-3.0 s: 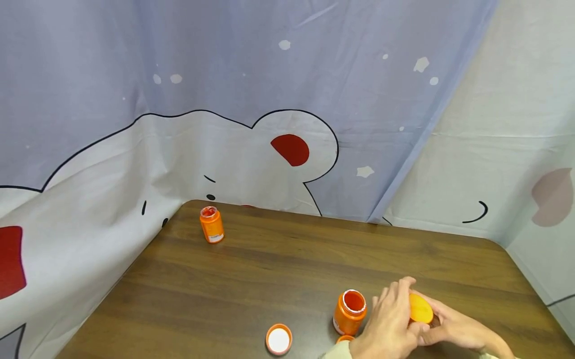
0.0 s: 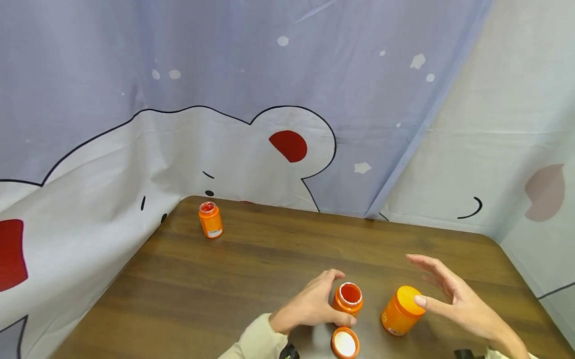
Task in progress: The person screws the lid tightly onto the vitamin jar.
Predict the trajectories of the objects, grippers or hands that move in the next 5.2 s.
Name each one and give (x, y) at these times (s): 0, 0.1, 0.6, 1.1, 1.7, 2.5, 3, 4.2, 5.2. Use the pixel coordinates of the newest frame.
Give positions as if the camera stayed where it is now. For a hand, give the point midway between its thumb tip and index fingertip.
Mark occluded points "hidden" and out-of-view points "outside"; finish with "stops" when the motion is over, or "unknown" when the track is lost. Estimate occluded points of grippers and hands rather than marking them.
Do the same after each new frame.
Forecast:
medium orange lid with white liner: (345, 344) (345, 344) (345, 344) (343, 341) (346, 347) (342, 290) stops
medium orange vitamin jar: (347, 302) (347, 302) (346, 298) (342, 298) (342, 298) (339, 312) stops
right hand: (412, 276) (407, 277) (346, 338) (328, 346) (335, 349) (342, 297) (343, 291) stops

